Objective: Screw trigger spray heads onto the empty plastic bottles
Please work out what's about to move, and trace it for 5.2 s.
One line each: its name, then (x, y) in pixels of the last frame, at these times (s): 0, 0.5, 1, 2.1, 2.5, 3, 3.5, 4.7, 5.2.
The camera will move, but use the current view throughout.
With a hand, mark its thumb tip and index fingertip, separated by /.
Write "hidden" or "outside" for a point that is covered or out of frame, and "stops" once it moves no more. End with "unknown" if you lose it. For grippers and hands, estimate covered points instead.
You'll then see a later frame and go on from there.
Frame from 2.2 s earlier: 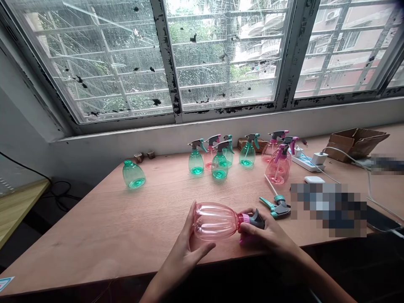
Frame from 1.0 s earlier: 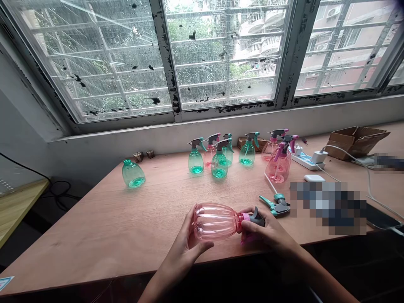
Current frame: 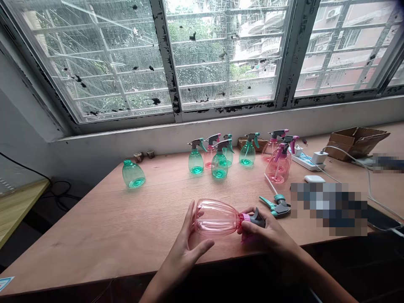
pink spray bottle with trigger head: (220, 218) (221, 222) (221, 221) (214, 224) (226, 215) (239, 174) (238, 163) stops
green plastic bottle: (133, 174) (133, 174) (133, 174) (133, 174) (133, 174) (133, 174) (133, 174) (180, 220) (205, 219)
teal and gray trigger spray head: (280, 207) (280, 207) (280, 207) (280, 207) (280, 207) (280, 207) (280, 207) (266, 232) (252, 215)
left hand: (209, 236)/(195, 202) (212, 245)/(197, 204) (212, 242)/(195, 203) (201, 244)/(201, 210) (218, 246)/(216, 218) (222, 256)/(225, 232) (200, 222)/(197, 207) (187, 228)/(178, 204) (209, 235)/(203, 204)
right hand: (242, 223)/(241, 221) (243, 222)/(242, 220) (242, 224)/(241, 220) (272, 292)/(239, 230) (231, 234)/(236, 200) (238, 181)/(245, 163) (240, 176)/(247, 163) (259, 228)/(256, 215) (245, 218)/(241, 197)

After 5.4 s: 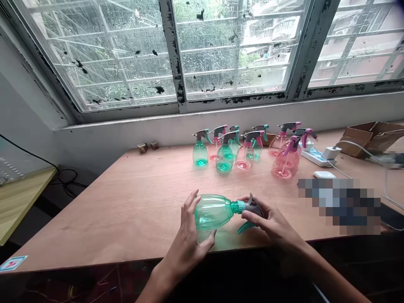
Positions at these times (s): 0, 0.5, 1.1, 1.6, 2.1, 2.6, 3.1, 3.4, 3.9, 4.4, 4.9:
green plastic bottle: (214, 212) (216, 215) (216, 217) (219, 218) (220, 218) stops
teal and gray trigger spray head: (252, 212) (258, 218) (263, 221) (266, 224) (267, 223) (269, 222) (270, 222) stops
left hand: (212, 228)/(205, 198) (219, 231)/(198, 194) (218, 232)/(199, 193) (219, 237)/(197, 193) stops
right hand: (243, 211)/(238, 202) (248, 212)/(240, 210) (245, 218)/(242, 214) (245, 220)/(245, 218) (246, 218)/(245, 217) (246, 216)/(246, 216) stops

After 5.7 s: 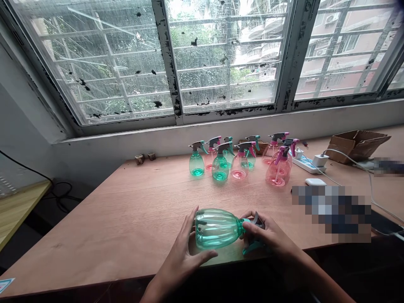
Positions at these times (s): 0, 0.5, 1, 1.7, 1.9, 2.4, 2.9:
green plastic bottle: (218, 229) (217, 228) (218, 228) (218, 228) (217, 229) (211, 247) (211, 239)
teal and gray trigger spray head: (254, 228) (255, 228) (255, 229) (255, 230) (255, 232) (260, 251) (255, 243)
left hand: (214, 250)/(198, 207) (213, 247)/(198, 207) (213, 247)/(198, 208) (213, 250)/(198, 206) (215, 260)/(197, 207) (193, 233)/(197, 220) (210, 252)/(202, 216)
right hand: (243, 223)/(242, 224) (242, 223)/(242, 225) (242, 225)/(241, 226) (243, 225)/(241, 224) (242, 230)/(240, 226) (247, 245)/(240, 243) (242, 220)/(237, 230)

